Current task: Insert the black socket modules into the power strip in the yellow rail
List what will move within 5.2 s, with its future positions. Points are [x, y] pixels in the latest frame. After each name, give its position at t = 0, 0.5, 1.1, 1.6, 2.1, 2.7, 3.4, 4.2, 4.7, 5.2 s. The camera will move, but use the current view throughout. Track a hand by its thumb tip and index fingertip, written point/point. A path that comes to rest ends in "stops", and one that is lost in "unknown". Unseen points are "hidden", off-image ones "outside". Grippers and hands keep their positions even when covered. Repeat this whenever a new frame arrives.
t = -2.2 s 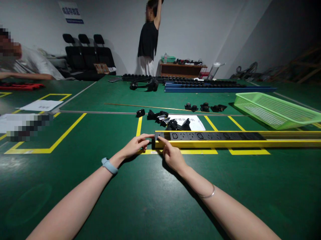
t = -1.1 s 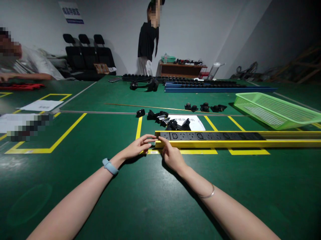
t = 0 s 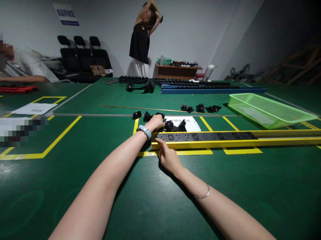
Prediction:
black socket strip: [206, 137] [206, 137] [206, 137] [206, 137] [206, 137] [206, 137] [207, 137] [209, 136] [209, 137] [213, 136]
black socket module: hidden [143, 121] [134, 136] [136, 134] [144, 139] [144, 139] [145, 139] [144, 138] stops
left hand: [164, 127]/[163, 125] [142, 119]/[146, 116] [137, 133]/[138, 131] [139, 134]/[141, 134] [146, 141]/[149, 137] [153, 147]/[156, 132] [152, 146]/[154, 129] [154, 147]/[154, 129] stops
right hand: [162, 152]/[157, 139] [163, 153]/[157, 139] [163, 154]/[156, 140] [165, 151]/[157, 143] [155, 150]/[152, 140] [155, 152]/[150, 141] [153, 151]/[151, 140] [159, 149]/[154, 139] [159, 148]/[154, 139] [163, 148]/[160, 140]

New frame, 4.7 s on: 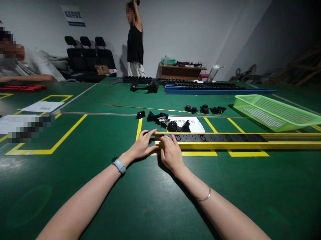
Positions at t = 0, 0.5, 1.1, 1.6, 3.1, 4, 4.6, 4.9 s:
black socket strip: [214, 138] [218, 138] stops
left hand: [158, 147]/[157, 130] [158, 147]/[158, 130] [147, 137]/[148, 127] [143, 135]/[146, 130] [151, 137]/[150, 134] [150, 136]/[152, 133] [152, 142]/[154, 133] [153, 145]/[154, 133]
right hand: [163, 148]/[158, 139] [167, 148]/[164, 140] [171, 149]/[167, 140] [160, 164]/[154, 166] stops

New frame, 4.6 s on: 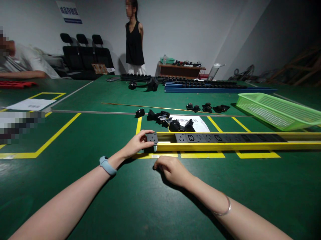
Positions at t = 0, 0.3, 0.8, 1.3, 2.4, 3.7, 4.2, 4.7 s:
black socket module: [152, 139] [152, 139] [153, 139] [154, 139] [161, 138] [169, 138] [171, 138] hidden
left hand: [153, 143]/[155, 133] [154, 147]/[154, 133] [154, 146]/[153, 131] [153, 142]/[153, 133] [150, 137]/[154, 131] [152, 141]/[155, 132] [156, 150]/[163, 142] [158, 149]/[161, 147]
right hand: [163, 166]/[154, 170] [163, 166]/[154, 170] [163, 166]/[154, 170] [163, 166]/[155, 170] [166, 162]/[157, 150] [173, 154]/[170, 140] [171, 155]/[167, 142] [163, 147]/[161, 144]

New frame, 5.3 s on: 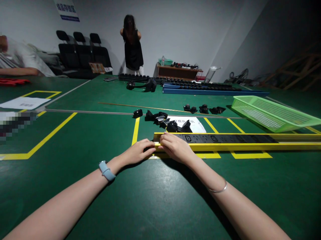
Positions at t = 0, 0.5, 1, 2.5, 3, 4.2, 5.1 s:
black socket module: [138, 113] [138, 113] [138, 113] [137, 118] [145, 137] [149, 138] [150, 139]
left hand: [156, 149]/[158, 148] [155, 149]/[158, 148] [150, 142]/[154, 143] [139, 122]/[140, 115] [147, 134]/[141, 129] [155, 144]/[154, 131] [154, 145]/[156, 132]

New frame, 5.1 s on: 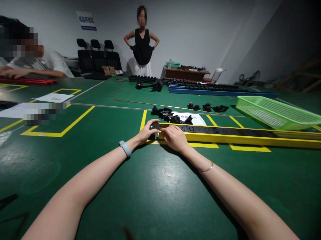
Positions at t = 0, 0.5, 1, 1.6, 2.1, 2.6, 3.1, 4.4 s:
black socket module: [155, 127] [155, 127] [155, 126] [156, 126] [156, 126] [160, 127] stops

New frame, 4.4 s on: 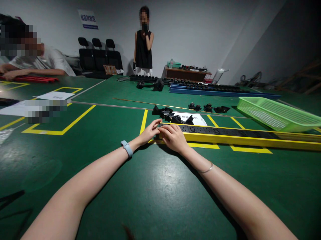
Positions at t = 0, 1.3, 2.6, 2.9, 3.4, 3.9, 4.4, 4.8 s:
black socket strip: [228, 132] [228, 132] [233, 132] [236, 132] [238, 132] stops
black socket module: [162, 127] [163, 127] [167, 127] [169, 127] [171, 127] hidden hidden hidden
right hand: [163, 136]/[158, 129] [161, 134]/[157, 131] [161, 134]/[163, 132] [160, 134]/[166, 132] [170, 125]/[169, 126] [188, 120]/[190, 123] [189, 122]/[188, 123] [190, 117]/[190, 115]

